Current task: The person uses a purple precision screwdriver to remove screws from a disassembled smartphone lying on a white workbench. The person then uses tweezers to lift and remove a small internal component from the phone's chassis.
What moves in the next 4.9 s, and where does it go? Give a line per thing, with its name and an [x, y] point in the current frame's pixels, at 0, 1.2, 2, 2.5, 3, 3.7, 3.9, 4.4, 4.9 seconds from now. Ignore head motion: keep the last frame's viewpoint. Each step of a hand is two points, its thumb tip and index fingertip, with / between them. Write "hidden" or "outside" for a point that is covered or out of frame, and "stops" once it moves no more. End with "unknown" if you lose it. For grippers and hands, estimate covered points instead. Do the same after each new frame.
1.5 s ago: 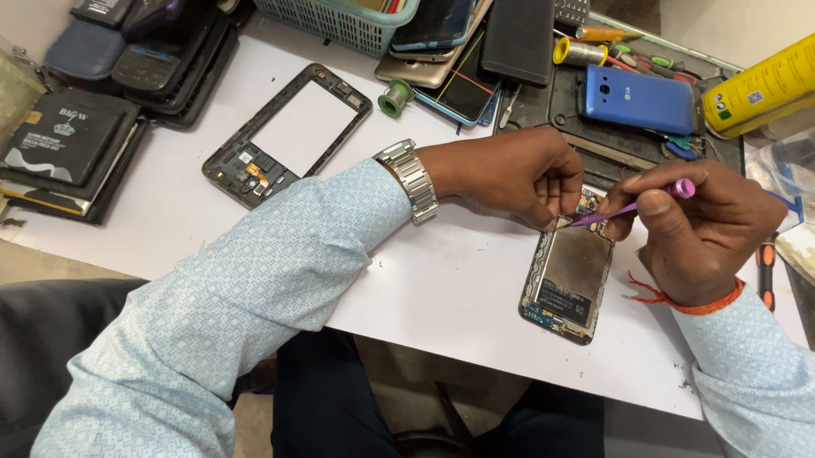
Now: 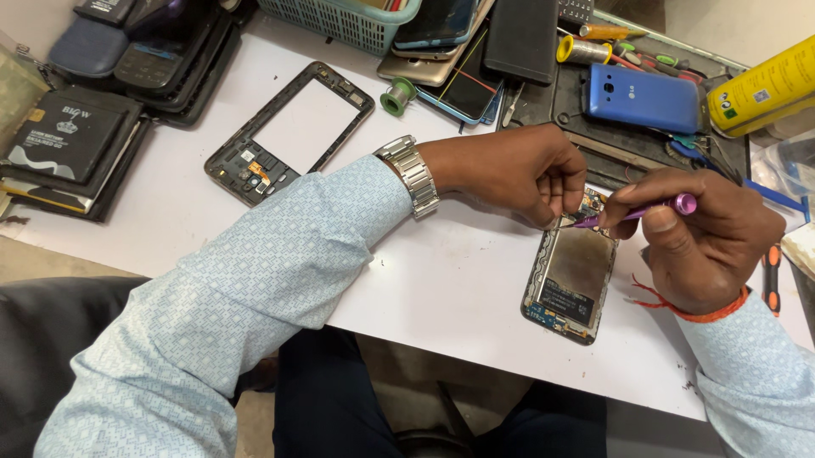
purple precision screwdriver: [630, 214] [622, 208] [626, 211] [625, 212] [625, 210] [624, 207] [622, 206] [623, 205] [626, 197]
left hand: [547, 226]/[563, 215] [548, 232]/[565, 221] [547, 230]/[565, 220] [547, 229]/[565, 220] [547, 229]/[564, 220] [546, 230]/[564, 224] [546, 229]/[561, 224] [548, 229]/[561, 226] [580, 245]/[573, 228]
right hand: [650, 209]/[631, 193] [632, 191]/[626, 192] [642, 194]/[633, 192] [640, 196]/[631, 194] [639, 194]/[633, 193] [631, 189]/[629, 193] [625, 182]/[629, 191] [624, 182]/[630, 191] [615, 182]/[640, 193]

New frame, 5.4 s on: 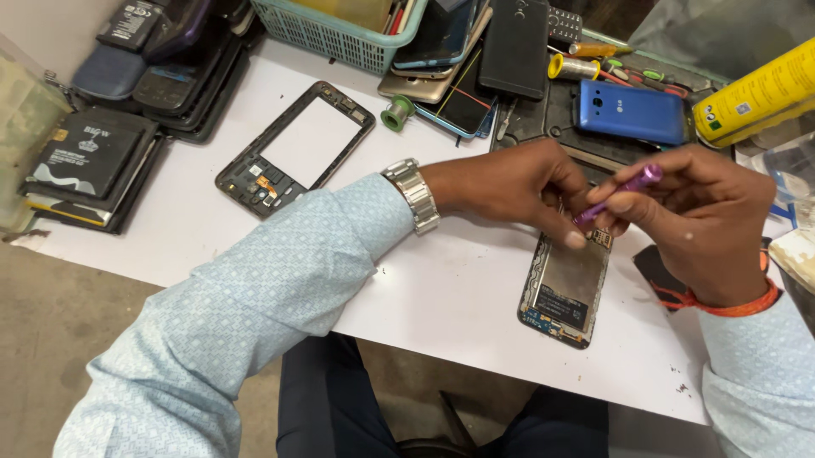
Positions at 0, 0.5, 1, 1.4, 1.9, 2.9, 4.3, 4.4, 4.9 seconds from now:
purple precision screwdriver: [613, 200] [619, 200] [618, 201] [620, 207] [622, 206] [616, 209] [667, 169] [709, 160] [679, 143]
left hand: [575, 247]/[577, 234] [591, 242]/[594, 234] [589, 230]/[593, 228] [589, 237]/[586, 238] [590, 240]/[576, 238] [585, 246]/[584, 239] [600, 165]/[580, 189] [603, 144]/[574, 175] [554, 163]/[550, 160]
right hand: [614, 192]/[622, 177] [623, 188]/[623, 178] [632, 197]/[623, 177] [628, 213]/[612, 187] [626, 209]/[610, 181] [600, 208]/[600, 190] [712, 139]/[671, 153] [775, 127]/[717, 139] [705, 131]/[690, 123]

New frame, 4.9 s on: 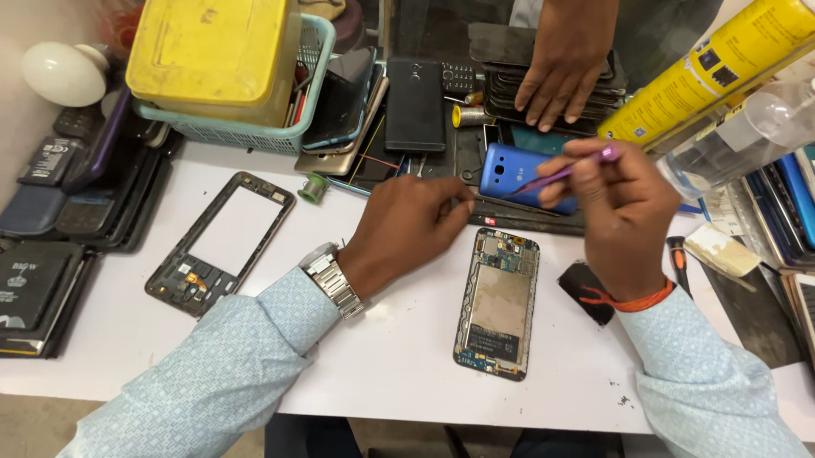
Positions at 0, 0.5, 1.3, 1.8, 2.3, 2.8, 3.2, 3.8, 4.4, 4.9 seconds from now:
purple precision screwdriver: [564, 173] [532, 193] [532, 194] [547, 196] [538, 240] [518, 259] [515, 262] [511, 251] [508, 242] [504, 244]
left hand: [467, 205]/[466, 202] [455, 175]/[454, 174] [454, 172]/[455, 170] [454, 173]/[457, 171] [459, 174]/[460, 172] [461, 174]/[461, 173] stops
right hand: [581, 162]/[570, 154] [541, 189]/[539, 175] [541, 188]/[538, 179] [559, 185]/[555, 182] [551, 225]/[540, 219] [529, 246]/[517, 234] [525, 247]/[515, 237] [518, 227]/[513, 221] [513, 215]/[508, 213] [507, 216]/[501, 216]

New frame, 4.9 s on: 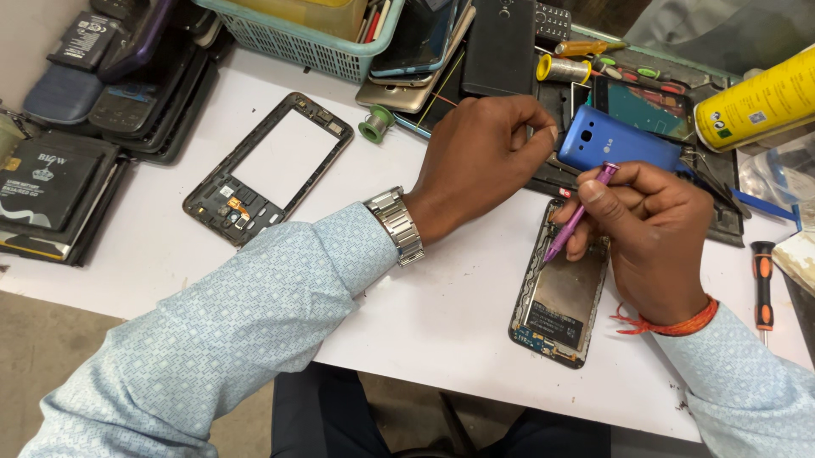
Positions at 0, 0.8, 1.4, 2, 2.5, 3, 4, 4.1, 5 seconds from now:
purple precision screwdriver: [578, 216] [577, 217] [576, 217] [575, 218] [577, 216] [585, 213] [591, 240] stops
left hand: [548, 133]/[545, 135] [550, 133]/[546, 135] [553, 142]/[548, 141] [528, 281]/[499, 269] [526, 282]/[501, 275] [525, 281]/[503, 275] stops
right hand: [590, 185]/[580, 185] [590, 186]/[579, 190] [589, 188]/[579, 189] [589, 186]/[578, 187] [587, 186]/[579, 188] [600, 180]/[587, 182] [606, 217]/[599, 215] stops

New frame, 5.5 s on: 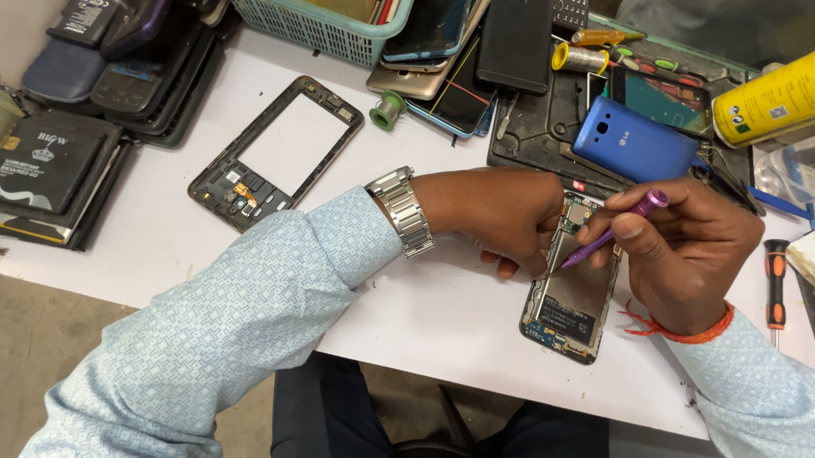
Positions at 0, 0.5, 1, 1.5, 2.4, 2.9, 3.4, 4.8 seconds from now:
left hand: [536, 276]/[518, 265] [533, 275]/[517, 267] [534, 274]/[521, 268] [535, 275]/[518, 271] [575, 294]/[561, 261] [574, 290]/[572, 269] [575, 291]/[582, 276] [572, 284]/[573, 264]
right hand: [622, 215]/[613, 212] [622, 217]/[614, 211] [623, 219]/[614, 213] [618, 216]/[613, 214] [609, 238]/[616, 213] [603, 255]/[636, 237] [595, 248]/[598, 232] [603, 248]/[606, 230]

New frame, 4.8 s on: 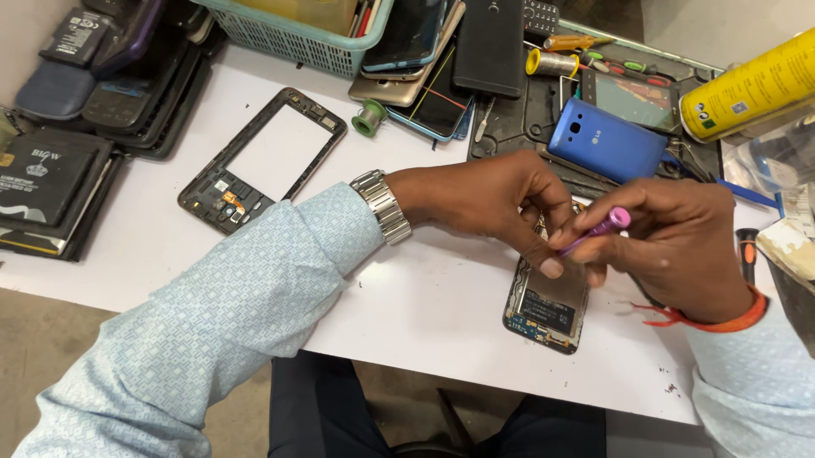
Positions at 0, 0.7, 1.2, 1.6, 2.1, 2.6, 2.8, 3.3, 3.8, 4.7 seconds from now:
purple precision screwdriver: [588, 235] [592, 236] [582, 244] [662, 168] [637, 165] [621, 150] [614, 147] [606, 147] [570, 154] [571, 154]
left hand: [551, 277]/[552, 258] [553, 274]/[553, 263] [540, 281]/[548, 263] [576, 152]/[546, 179] [524, 65]/[499, 141] [493, 46]/[488, 136] [490, 44]/[487, 136] [491, 44]/[489, 136] [491, 43]/[493, 136] [492, 47]/[496, 137]
right hand: [580, 241]/[583, 225] [587, 244]/[582, 223] [567, 253]/[573, 225] [742, 127]/[696, 144] [664, 144]/[650, 142] [652, 138]/[641, 133] [645, 139]/[634, 132] [632, 144]/[624, 128] [592, 165]/[579, 146] [592, 161]/[580, 145]

